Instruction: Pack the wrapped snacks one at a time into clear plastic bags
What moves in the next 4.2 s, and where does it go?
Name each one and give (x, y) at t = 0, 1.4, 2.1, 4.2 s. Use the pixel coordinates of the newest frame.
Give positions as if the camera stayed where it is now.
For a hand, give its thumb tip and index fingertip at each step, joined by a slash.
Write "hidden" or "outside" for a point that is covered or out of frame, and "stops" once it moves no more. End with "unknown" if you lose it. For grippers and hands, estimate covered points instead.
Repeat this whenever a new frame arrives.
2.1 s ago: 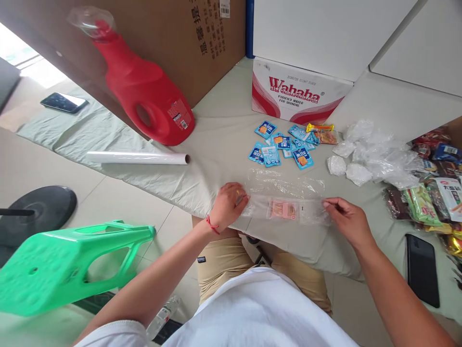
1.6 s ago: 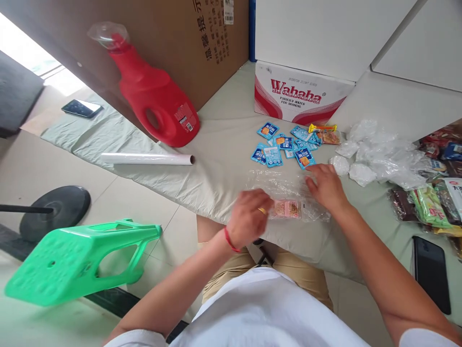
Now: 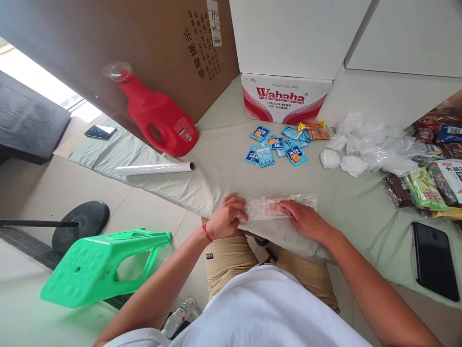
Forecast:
pink wrapped biscuit: (274, 207) (288, 205) (279, 198) hidden
left hand: (238, 219)/(248, 223) (275, 205)/(273, 197) (286, 222)/(292, 213) (248, 199)/(252, 198)
right hand: (295, 217)/(276, 208) (301, 199)/(305, 194) (289, 208)/(280, 204) unknown

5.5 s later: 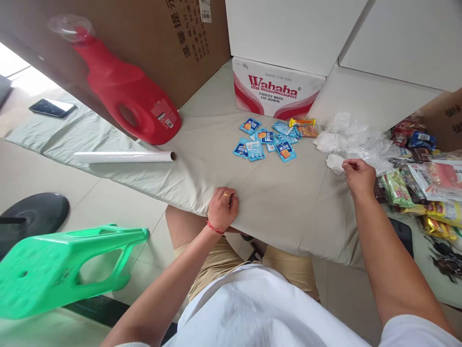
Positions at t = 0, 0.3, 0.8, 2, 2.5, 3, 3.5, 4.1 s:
clear plastic bag: (336, 164) (337, 160) (302, 201) (282, 212) (290, 214) (285, 216) (283, 208) (278, 210)
left hand: (232, 196)/(237, 196) (234, 196)/(239, 196) (293, 217)/(287, 210) (282, 215)/(277, 215) (272, 207)/(265, 210) (278, 210)/(272, 218) (265, 198)/(261, 211) (237, 183)/(235, 196)
right hand: (343, 165)/(341, 164) (339, 170)/(339, 168) (301, 209)/(303, 211) (283, 212)/(280, 212) (309, 212)/(307, 214) (287, 217)/(281, 217) (299, 232)/(294, 229) (316, 233)/(313, 231)

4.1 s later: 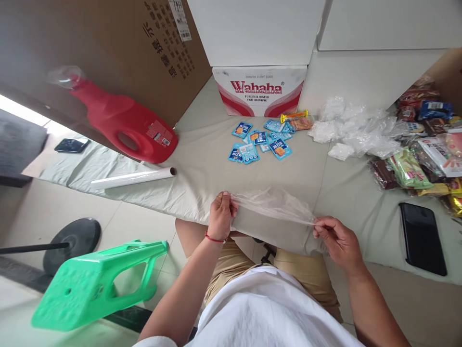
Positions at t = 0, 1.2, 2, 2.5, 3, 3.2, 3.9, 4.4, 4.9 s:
pink and orange wrapped biscuit: (301, 122) (301, 122) (301, 122) (301, 122) (301, 122) (301, 122) (293, 120) (287, 165) (270, 201)
left hand: (231, 189)/(232, 201) (264, 214)/(264, 216) (245, 201)/(237, 173) (241, 174)/(243, 182) (254, 195)/(257, 191) (255, 189)/(255, 175) (252, 182)/(248, 166) stops
right hand: (319, 229)/(315, 228) (285, 213)/(288, 197) (293, 193)/(293, 197) (312, 206)/(311, 208) (278, 214)/(270, 208) (283, 193)/(281, 178) (294, 125)/(293, 124) (290, 153)/(287, 152) (267, 188)/(263, 182)

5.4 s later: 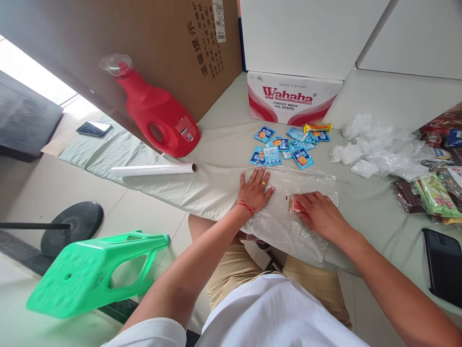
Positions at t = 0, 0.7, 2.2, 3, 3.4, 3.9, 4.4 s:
clear plastic bag: (292, 214) (292, 214) (292, 198) (290, 205) (295, 208) (305, 211) (311, 212)
pink and orange wrapped biscuit: (297, 204) (290, 200) (291, 205) (288, 204) (290, 206) (291, 203) (294, 207)
left hand: (273, 188)/(270, 172) (261, 183)/(263, 170) (283, 218)/(291, 210) (244, 195)/(250, 191) (264, 205)/(262, 203) (281, 206)/(284, 204) (288, 205)/(278, 200)
right hand: (302, 211)/(294, 198) (295, 212)/(289, 197) (288, 178)/(290, 170) (289, 221)/(273, 212) (293, 226)/(284, 212) unknown

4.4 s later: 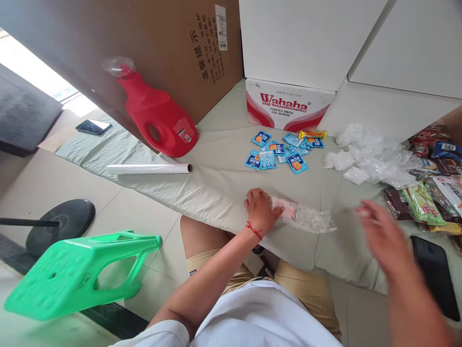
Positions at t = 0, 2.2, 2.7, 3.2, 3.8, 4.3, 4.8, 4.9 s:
clear plastic bag: (302, 215) hidden outside stops
pink and orange wrapped biscuit: (285, 209) hidden outside stops
clear plastic bag: (356, 175) (356, 175) (351, 172) (326, 181) (296, 177) (297, 167) (296, 163) (298, 162)
crumpled clear plastic bag: hidden (393, 176) (380, 178) (366, 181) (363, 199) (374, 182) (382, 169) (382, 169)
left hand: (280, 208)/(270, 202) (228, 206)/(233, 210) (228, 208)/(234, 210) (229, 208)/(235, 209) (251, 197)/(254, 192) (302, 174)/(297, 170) (295, 170)/(290, 170) (294, 172)/(290, 169)

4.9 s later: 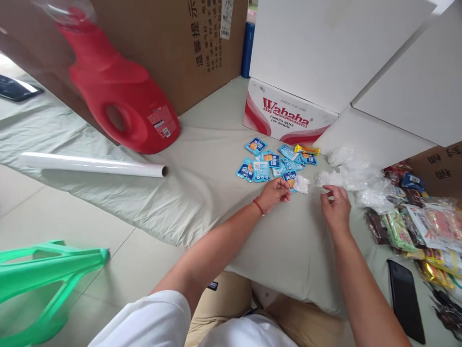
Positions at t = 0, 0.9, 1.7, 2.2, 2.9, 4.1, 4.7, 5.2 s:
clear plastic bag: (301, 184) (304, 183) (305, 198) (310, 195) (311, 195) (310, 200) (312, 197) (313, 211)
left hand: (292, 193)/(287, 188) (295, 189)/(286, 187) (296, 189)/(286, 186) (309, 204)/(300, 203) (297, 193)/(287, 182) (288, 182)/(288, 203) (286, 180)/(289, 202) (289, 176)/(293, 203)
right hand: (325, 192)/(323, 188) (315, 196)/(316, 196) (313, 200)/(304, 201) (304, 203)/(304, 202) (310, 201)/(309, 202) (317, 197)/(315, 203) (326, 201)/(327, 208) (372, 230)/(373, 238)

